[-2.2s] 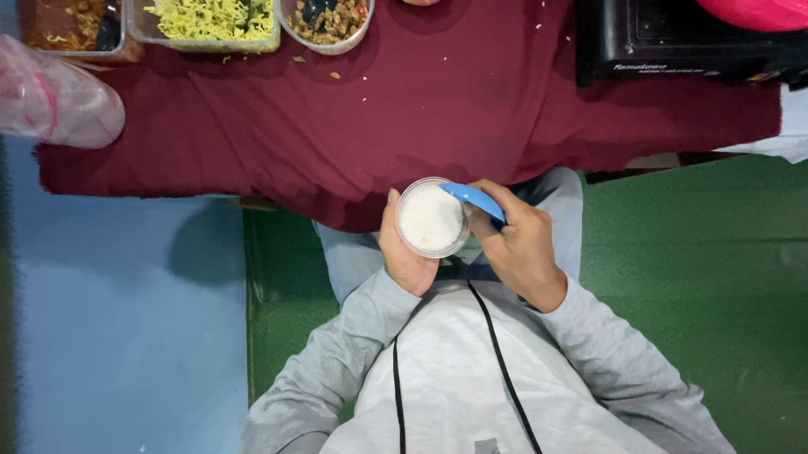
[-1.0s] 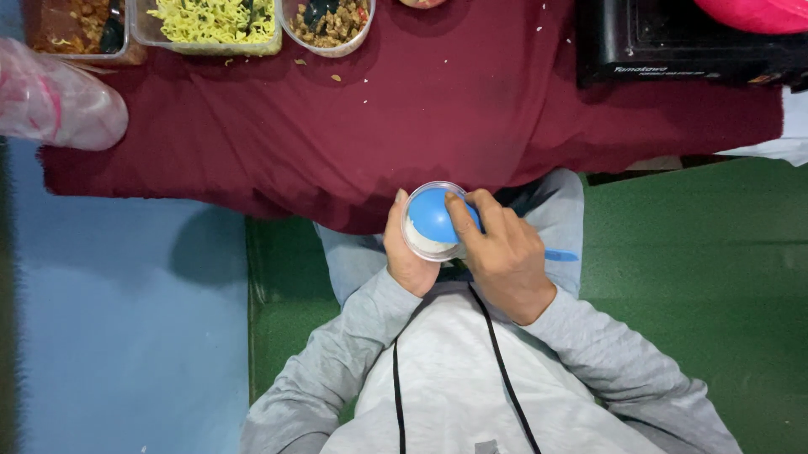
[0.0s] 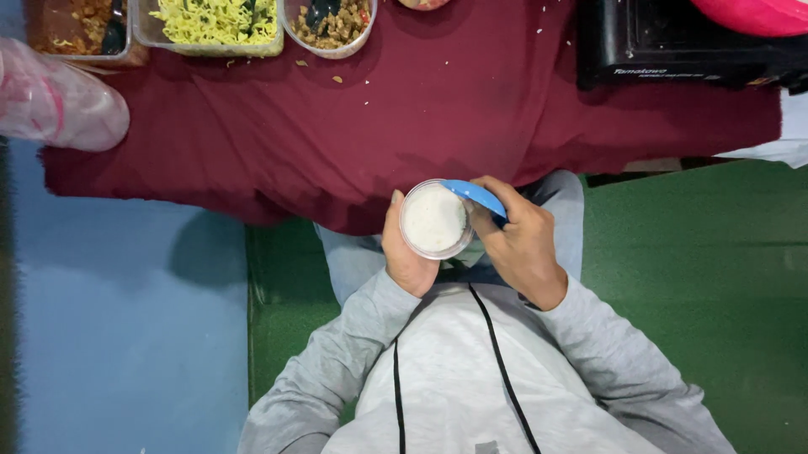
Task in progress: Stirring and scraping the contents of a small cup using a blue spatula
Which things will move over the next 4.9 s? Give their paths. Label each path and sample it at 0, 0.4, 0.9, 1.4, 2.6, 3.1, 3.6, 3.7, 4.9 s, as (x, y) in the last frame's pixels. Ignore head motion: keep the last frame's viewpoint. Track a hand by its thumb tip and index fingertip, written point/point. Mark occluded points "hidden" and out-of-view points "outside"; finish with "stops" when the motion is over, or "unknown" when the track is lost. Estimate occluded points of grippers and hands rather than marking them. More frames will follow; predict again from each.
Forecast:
blue plastic rice spatula: (481, 198) (473, 205) (472, 202) (460, 220) (483, 205) (459, 235) (449, 237) (449, 238) (464, 208)
left hand: (398, 187)/(432, 179) (401, 186)/(438, 185) (407, 191)/(442, 193) (406, 186)/(436, 184) (404, 189)/(438, 183) (411, 189)/(441, 181) (415, 191)/(438, 187) (416, 192)/(439, 188) (408, 191)/(428, 182)
right hand: (470, 203)/(471, 181) (465, 206)/(463, 189) (466, 201)/(462, 176) (494, 222)/(466, 198) (502, 209)/(496, 193) (479, 232)/(480, 225) (469, 238)/(480, 240) (467, 238)/(479, 239) (479, 214)/(492, 209)

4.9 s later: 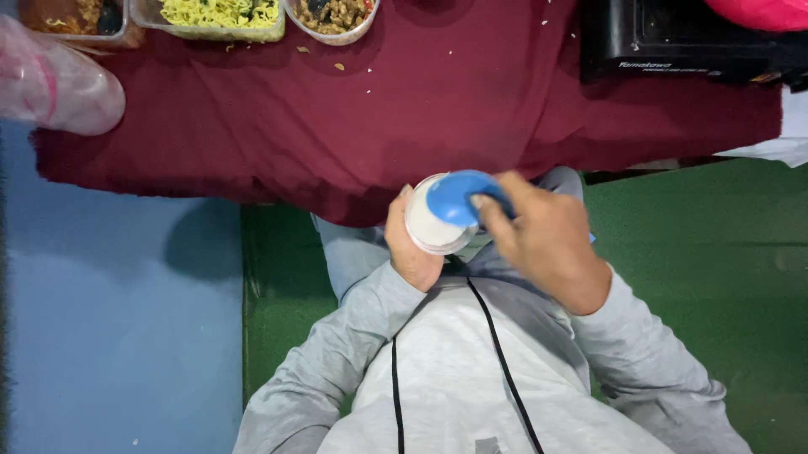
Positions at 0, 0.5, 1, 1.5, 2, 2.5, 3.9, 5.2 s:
small clear plastic cup of white rice: (441, 214) (445, 213) (456, 221) (450, 210) (450, 210) (441, 210) stops
blue plastic rice spatula: (467, 198) (489, 182) (482, 175) (472, 221) (461, 222) (487, 184) (453, 226) (493, 183)
left hand: (410, 181)/(429, 173) (406, 184)/(437, 173) (421, 178)/(453, 169) (420, 177)/(449, 172) (419, 179)/(444, 174) (400, 177)/(435, 166) (418, 181)/(441, 179) (403, 179)/(439, 170)
right hand: (482, 204)/(495, 199) (481, 206)/(484, 175) (483, 192)/(479, 154) (489, 216)/(488, 205) (481, 222)/(479, 206) (479, 206)/(484, 173) (482, 227)/(478, 220) (479, 206)/(486, 183)

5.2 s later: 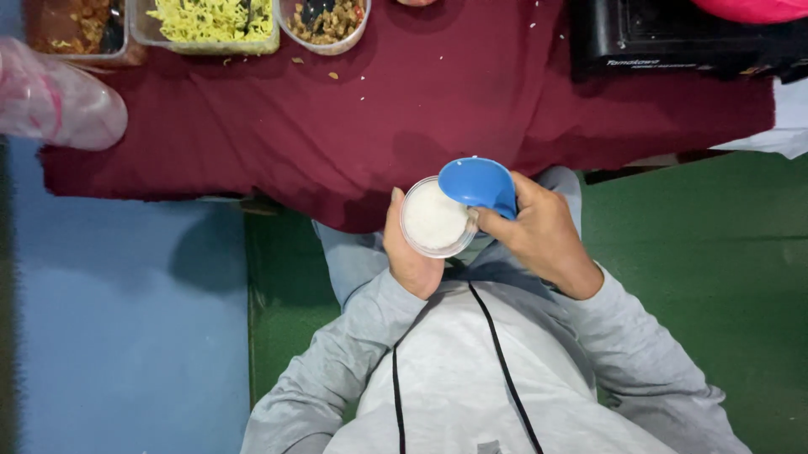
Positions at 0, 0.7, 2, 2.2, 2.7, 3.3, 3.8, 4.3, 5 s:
blue plastic rice spatula: (485, 185) (468, 195) (472, 219) (461, 222) (453, 225) (468, 215) (477, 209) (464, 224) (444, 213)
left hand: (398, 184)/(432, 175) (412, 181)/(448, 174) (416, 186)/(441, 185) (421, 190)/(444, 190) (421, 188)/(443, 190) (418, 186)/(441, 186) (411, 177)/(439, 181) (411, 182)/(437, 186) (410, 189)/(432, 191)
right hand: (472, 208)/(478, 186) (489, 199)/(485, 179) (491, 214)/(514, 218) (480, 214)/(500, 221) (472, 219)/(488, 221) (483, 214)/(494, 207) (503, 208)/(488, 183) (493, 218)/(474, 202) (476, 214)/(456, 197)

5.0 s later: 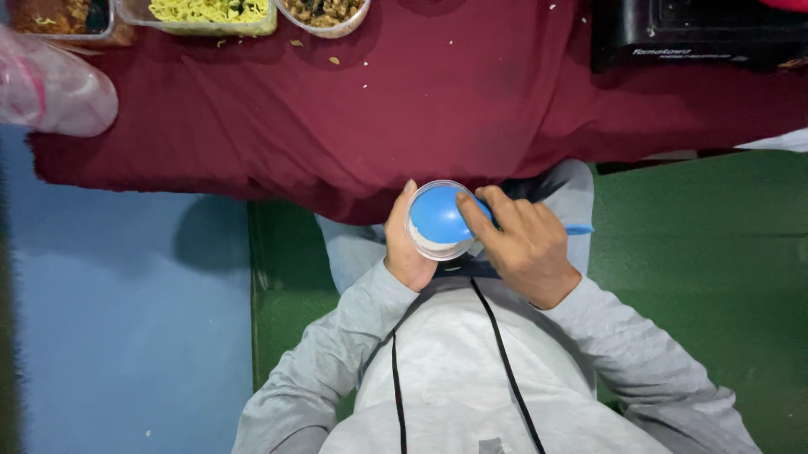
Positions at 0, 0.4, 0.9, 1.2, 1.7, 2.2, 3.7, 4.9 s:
small clear plastic cup of white rice: (443, 221) (444, 218) (432, 214) (437, 216) (445, 209) (440, 207) (447, 211) (410, 99)
blue plastic rice spatula: (448, 214) (447, 215) (492, 206) (481, 214) (463, 221) (468, 189) (483, 162) (453, 64)
left hand: (413, 183)/(436, 186) (419, 177)/(440, 184) (406, 176)/(431, 179) (407, 181)/(433, 181) (416, 184)/(431, 179) (406, 170)/(435, 167) (417, 164)/(457, 163) (444, 157)/(373, 68)
right hand: (482, 216)/(462, 197) (479, 216)/(457, 201) (507, 212)/(499, 197) (504, 223)/(497, 205) (487, 226)/(505, 227) (480, 208)/(488, 183) (476, 182)/(476, 159) (458, 93)/(461, 102)

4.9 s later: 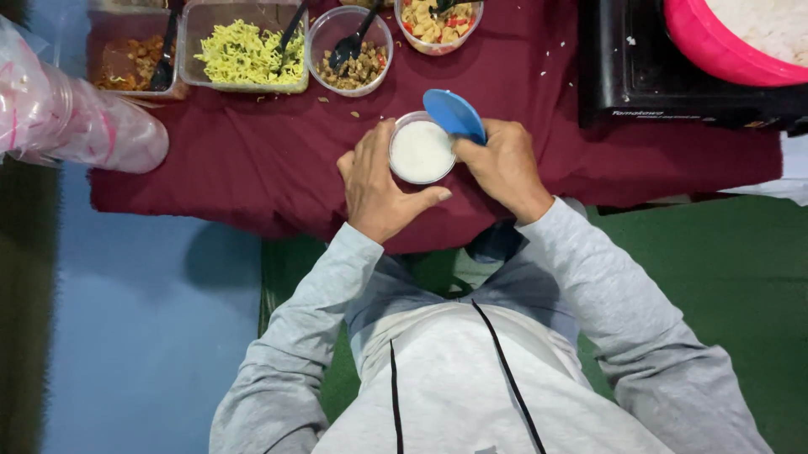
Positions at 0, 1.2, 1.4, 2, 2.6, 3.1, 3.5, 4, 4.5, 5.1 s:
blue plastic rice spatula: (460, 119) (456, 159) (438, 165) (432, 171) (438, 127) (457, 126) (446, 148) (432, 166) (433, 172) (462, 118)
left hand: (450, 198)/(391, 122) (443, 209)/(403, 128) (443, 207)/(402, 129) (439, 205)/(404, 128) (443, 207)/(392, 121) (430, 189)/(395, 120) (445, 208)/(394, 123) stops
right hand: (464, 143)/(467, 151) (477, 150)/(481, 140) (453, 149)/(455, 146) (449, 152)/(452, 152) (452, 134)/(459, 110) (453, 142)/(456, 138) (467, 141)/(465, 133) (447, 149)/(462, 156) (448, 153)/(457, 158) (468, 139)/(475, 131)

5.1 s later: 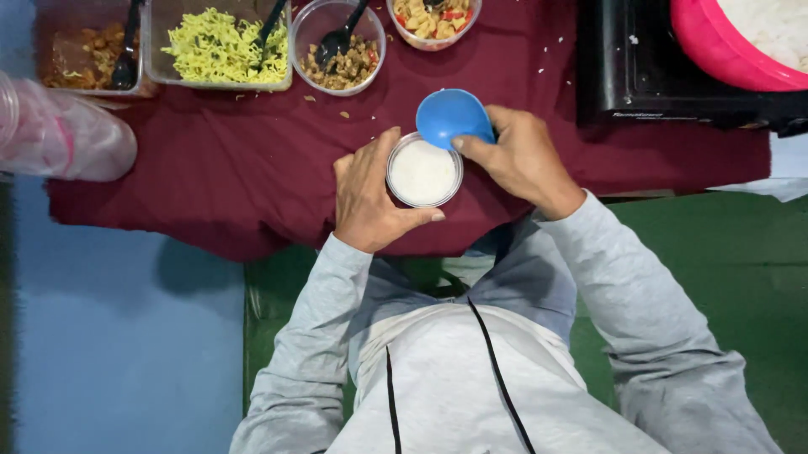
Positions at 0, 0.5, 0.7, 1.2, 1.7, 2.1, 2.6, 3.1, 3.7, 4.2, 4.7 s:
blue plastic rice spatula: (458, 121) (458, 148) (447, 155) (437, 175) (440, 132) (450, 152) (425, 173) (437, 145) (446, 161) (430, 170) (427, 174)
left hand: (447, 219)/(396, 130) (446, 217)/(390, 131) (446, 208)/(391, 131) (444, 209)/(395, 130) (445, 212)/(397, 130) (434, 204)/(390, 128) (440, 204)/(390, 130) (438, 204)/(392, 128) (446, 216)/(383, 126) (438, 208)/(385, 128) (442, 216)/(389, 128)
right hand: (465, 143)/(471, 134) (471, 157)/(467, 143) (475, 139)/(462, 135) (451, 151)/(455, 158) (459, 131)/(468, 130) (469, 156)/(467, 156) (446, 152)/(447, 160) (453, 137)/(465, 135) (462, 166)/(463, 173) (447, 152)/(454, 154) (444, 161)/(453, 162)

